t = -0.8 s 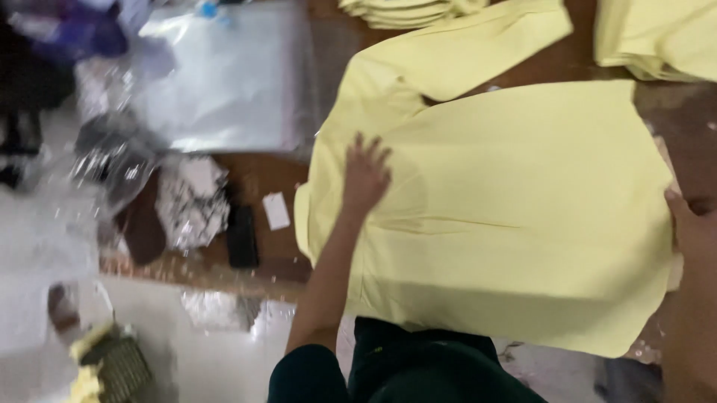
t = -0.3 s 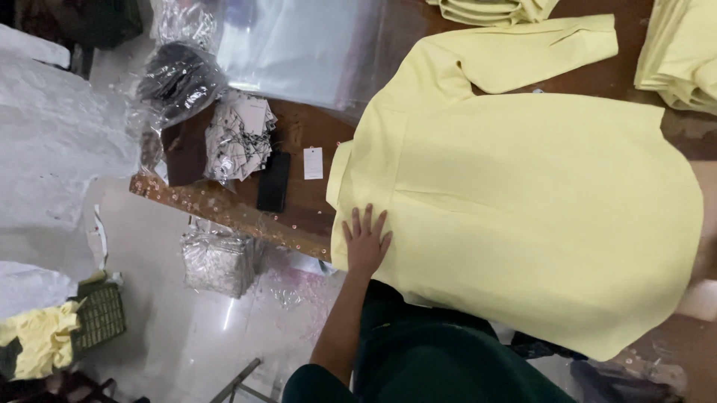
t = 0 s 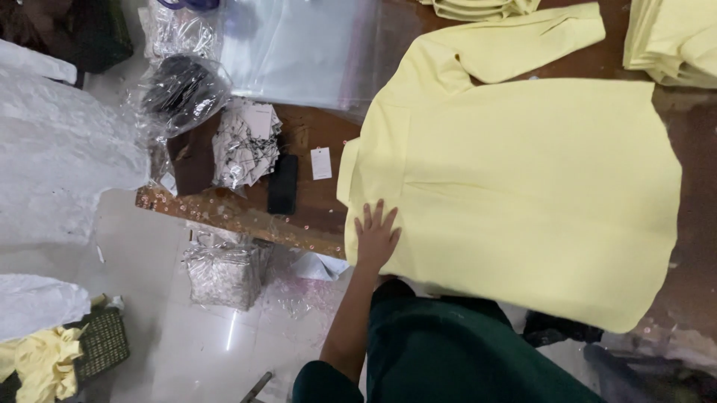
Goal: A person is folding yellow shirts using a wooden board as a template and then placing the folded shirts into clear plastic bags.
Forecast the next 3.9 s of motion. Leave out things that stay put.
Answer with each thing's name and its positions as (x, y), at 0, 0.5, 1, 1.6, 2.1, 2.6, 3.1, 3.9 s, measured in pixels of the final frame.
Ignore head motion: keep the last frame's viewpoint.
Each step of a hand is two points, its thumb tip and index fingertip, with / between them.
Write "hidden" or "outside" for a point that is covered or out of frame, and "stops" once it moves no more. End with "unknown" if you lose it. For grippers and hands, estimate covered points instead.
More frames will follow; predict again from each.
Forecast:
wooden folding board: (518, 206) (413, 199) (394, 189) stops
left hand: (399, 229)/(395, 207) (335, 216)/(331, 201) (330, 207)/(325, 193) (334, 208)/(332, 192) (335, 209)/(331, 194) (290, 189)/(271, 178) (288, 186)/(272, 173) (358, 280)/(354, 268)

